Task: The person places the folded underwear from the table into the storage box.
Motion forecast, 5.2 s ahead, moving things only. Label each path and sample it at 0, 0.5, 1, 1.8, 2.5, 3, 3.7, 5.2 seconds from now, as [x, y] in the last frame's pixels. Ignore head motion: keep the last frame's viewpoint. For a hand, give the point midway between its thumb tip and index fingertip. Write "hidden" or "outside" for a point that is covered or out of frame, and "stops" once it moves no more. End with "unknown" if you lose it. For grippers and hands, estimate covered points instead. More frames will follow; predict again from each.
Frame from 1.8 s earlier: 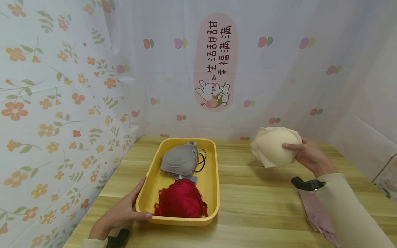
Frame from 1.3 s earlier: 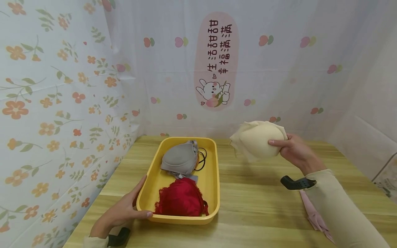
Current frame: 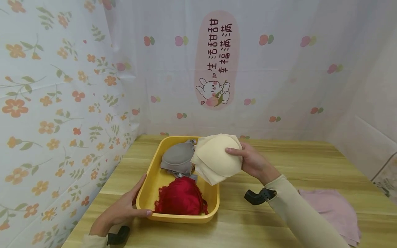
cream folded bra: [217, 158] [197, 174] [189, 184] [184, 194] stops
right hand: [224, 147] [203, 161] [196, 171] [189, 182] [188, 186] [204, 168] [254, 164] [317, 191]

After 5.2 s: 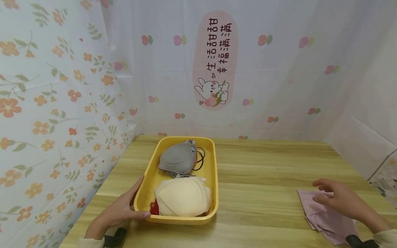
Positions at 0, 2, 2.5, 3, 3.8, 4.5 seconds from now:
pink folded bra: [326, 217] hidden hidden hidden [292, 185] [273, 183]

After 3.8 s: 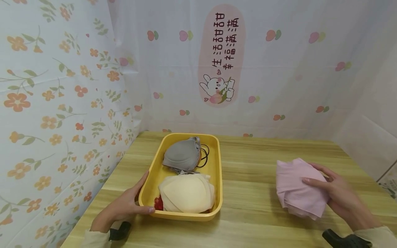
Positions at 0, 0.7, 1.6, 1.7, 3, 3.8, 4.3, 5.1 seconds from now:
pink folded bra: [301, 187] [282, 183] [263, 184] [260, 183] [219, 174] [187, 187] [186, 189] [185, 193]
right hand: [308, 172] [286, 166] [267, 165] [265, 165] [225, 157] [193, 172] [191, 174] [191, 182]

